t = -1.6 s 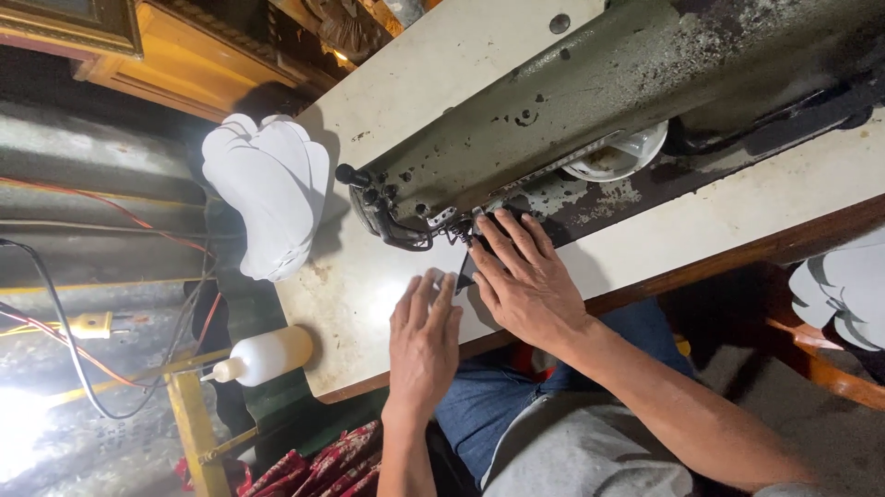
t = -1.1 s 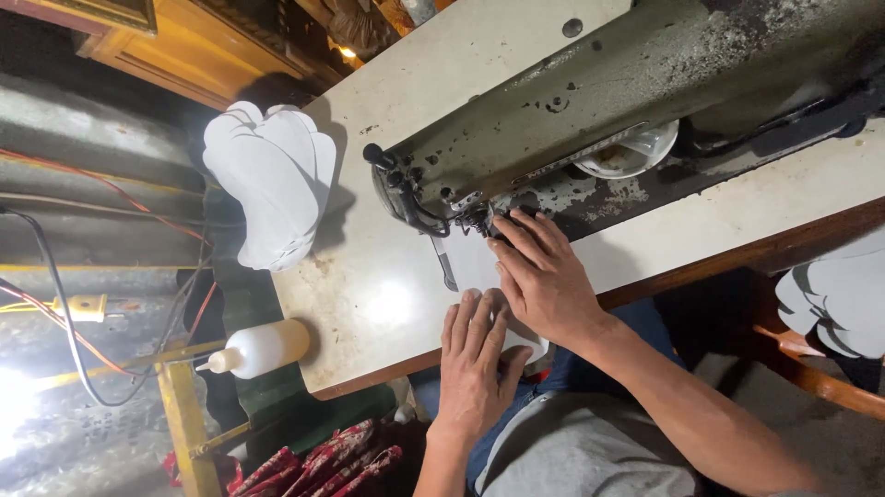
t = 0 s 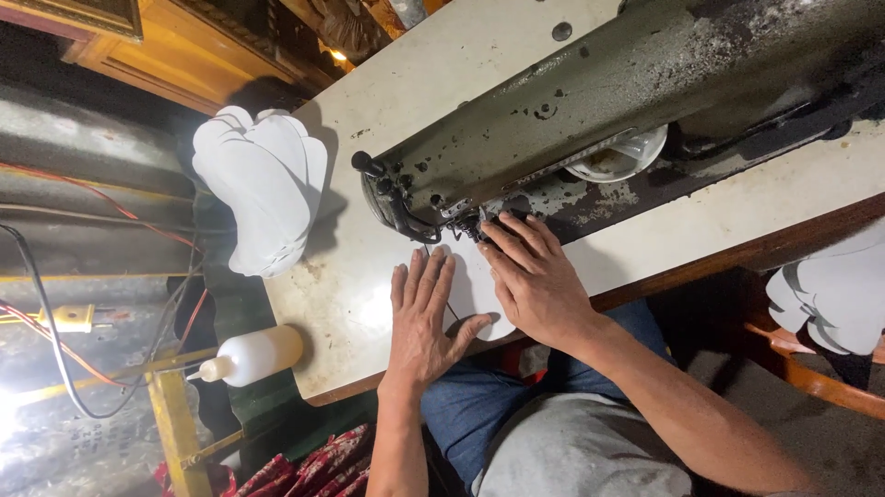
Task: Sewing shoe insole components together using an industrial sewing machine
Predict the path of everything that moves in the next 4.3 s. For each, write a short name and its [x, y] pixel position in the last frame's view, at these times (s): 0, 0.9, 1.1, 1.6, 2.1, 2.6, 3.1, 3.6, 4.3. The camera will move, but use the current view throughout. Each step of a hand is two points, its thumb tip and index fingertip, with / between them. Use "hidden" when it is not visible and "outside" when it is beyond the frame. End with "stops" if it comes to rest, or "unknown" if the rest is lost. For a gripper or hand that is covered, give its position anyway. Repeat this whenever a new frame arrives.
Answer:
white shoe insole: [470, 279] [460, 262] [460, 258] [456, 250] [455, 247] [442, 248] [453, 241] [393, 136] [359, 222]
left hand: [495, 322]/[452, 258] [473, 295]/[436, 230] [461, 278]/[436, 223] [451, 264]/[432, 216] [449, 264]/[435, 222] [457, 268]/[439, 218] [458, 261]/[432, 232] [448, 249]/[433, 216] [449, 265]/[428, 247]
right hand: [492, 269]/[478, 247] [492, 270]/[480, 245] [494, 273]/[478, 247] [480, 293]/[478, 245] [475, 279]/[478, 240] [478, 279]/[483, 239] [478, 274]/[479, 244] [467, 279]/[471, 241] [471, 281]/[475, 244]

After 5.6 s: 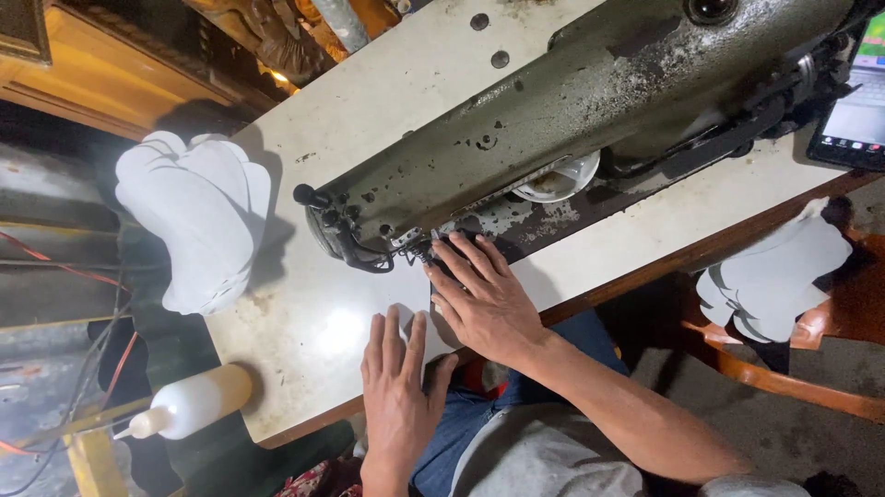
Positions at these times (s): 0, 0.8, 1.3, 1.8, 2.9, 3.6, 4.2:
white shoe insole: [394, 294] [419, 303] [419, 294] [418, 290] [414, 287] [414, 274] [416, 274]
left hand: [451, 361]/[421, 314] [447, 375]/[429, 348] [446, 364]/[430, 338] [444, 353]/[426, 329] [430, 335]/[414, 306] [417, 320]/[400, 296] [414, 310]/[403, 287]
right hand: [435, 299]/[426, 266] [444, 296]/[432, 264] [445, 296]/[434, 265] [446, 295]/[435, 264] [440, 299]/[431, 271] [643, 328]/[631, 334] [711, 278]/[743, 265]

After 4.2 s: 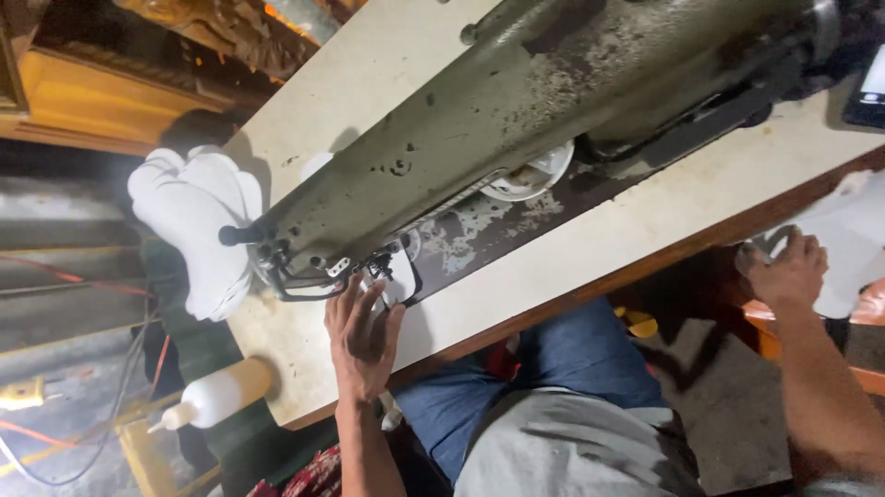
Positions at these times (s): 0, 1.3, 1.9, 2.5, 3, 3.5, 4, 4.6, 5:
white shoe insole: [393, 273] [297, 173] [280, 213] [280, 213] [280, 213] [280, 213] [277, 189] [272, 190] [283, 202]
white shoe insole: [846, 235] [835, 240] [456, 360] [402, 375] [396, 354] [396, 343] [396, 329] [400, 317] [397, 314]
left hand: [398, 307]/[384, 285] [378, 284]/[366, 274] [497, 421]/[435, 353] [401, 378]/[416, 346] [387, 368]/[404, 339] [384, 357]/[394, 327] [362, 279]/[348, 247] [337, 265]/[318, 264] [343, 276]/[308, 258]
right hand: [755, 245]/[796, 227] [872, 263]/[863, 234] [482, 309]/[466, 288] [415, 327]/[387, 298] [427, 305]/[389, 302] [430, 300]/[381, 302] [434, 307]/[396, 299] [441, 304]/[398, 299] [445, 308]/[400, 303]

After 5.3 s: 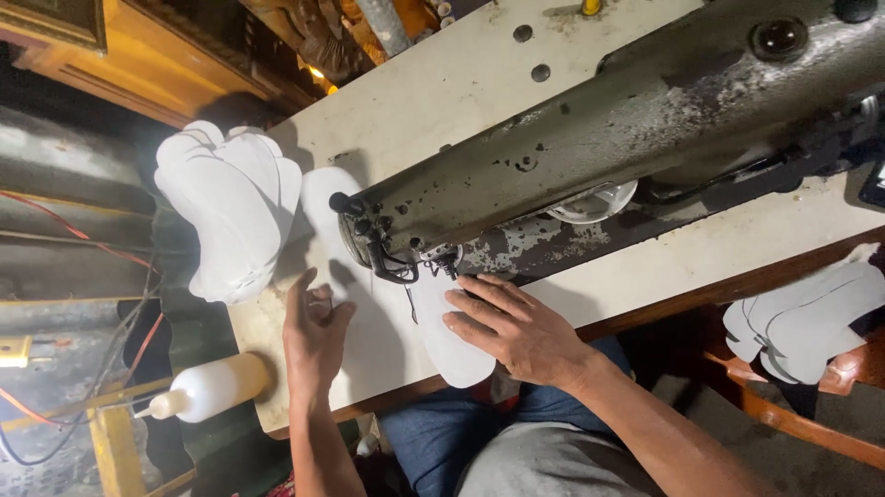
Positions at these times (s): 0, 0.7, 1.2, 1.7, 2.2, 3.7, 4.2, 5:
white shoe insole: [332, 237] [262, 238] [220, 216] stops
white shoe insole: [445, 315] [437, 303] [429, 297] [436, 306] [437, 297] [423, 279] [412, 277] [422, 270]
left hand: [353, 307]/[315, 272] [291, 316]/[271, 296] [186, 309]/[147, 308] [456, 345]/[430, 295] [454, 333]/[421, 279] [436, 306]/[410, 250] [434, 298]/[403, 235] [429, 283]/[410, 238]
right hand: [480, 334]/[447, 318] [483, 349]/[449, 321] [483, 342]/[446, 319] [477, 336]/[441, 307] [456, 315]/[452, 291] [450, 311]/[449, 282] [444, 314]/[439, 283] [446, 312]/[444, 278]

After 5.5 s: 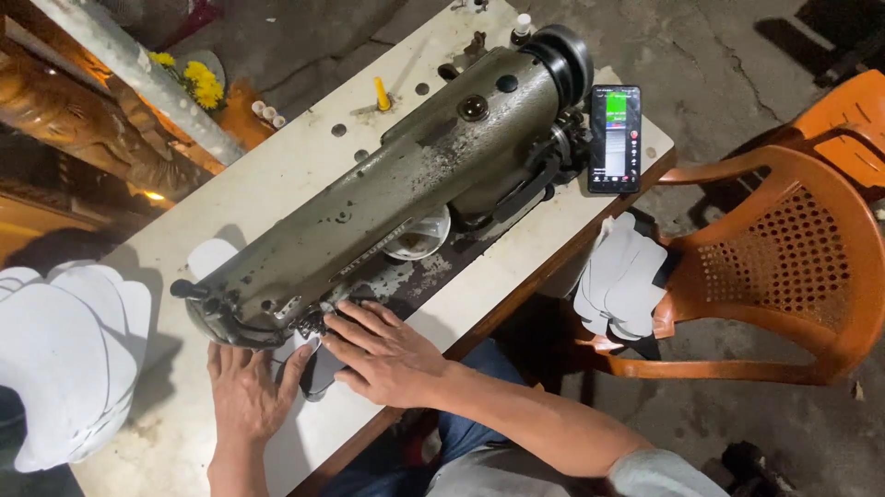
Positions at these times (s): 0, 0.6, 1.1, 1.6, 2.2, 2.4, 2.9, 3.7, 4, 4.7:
white shoe insole: [293, 342] [187, 322] [233, 374] [248, 392] [285, 394] [287, 397] [292, 402] [313, 398] [317, 397] [317, 389]
left hand: [307, 355]/[282, 340] [304, 355]/[276, 344] [327, 379]/[290, 356] [344, 397]/[297, 366] [335, 432]/[281, 408] [325, 446]/[279, 421] [312, 474]/[288, 453] [330, 476]/[325, 463] [345, 475]/[334, 461] [359, 459]/[346, 438]

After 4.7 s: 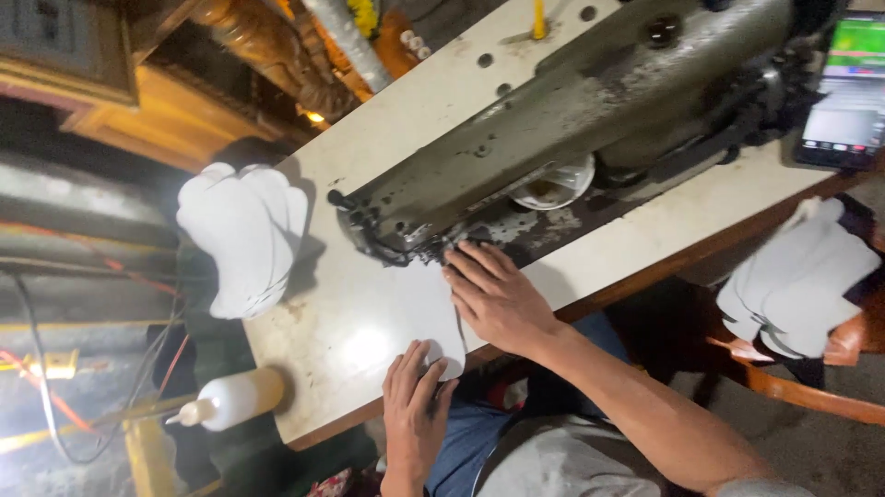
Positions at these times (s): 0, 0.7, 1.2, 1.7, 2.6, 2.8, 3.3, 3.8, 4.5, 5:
white shoe insole: [429, 312] [430, 302] [432, 299] [433, 293] [435, 290] [435, 288] [432, 288] [429, 284] stops
left hand: [454, 384]/[446, 362] [459, 368]/[437, 335] [460, 363]/[434, 327] [462, 354]/[433, 318] [461, 340]/[429, 301] [460, 338]/[429, 299] [457, 332]/[424, 297] [458, 324]/[421, 289] [453, 314]/[416, 281] [450, 309]/[416, 273]

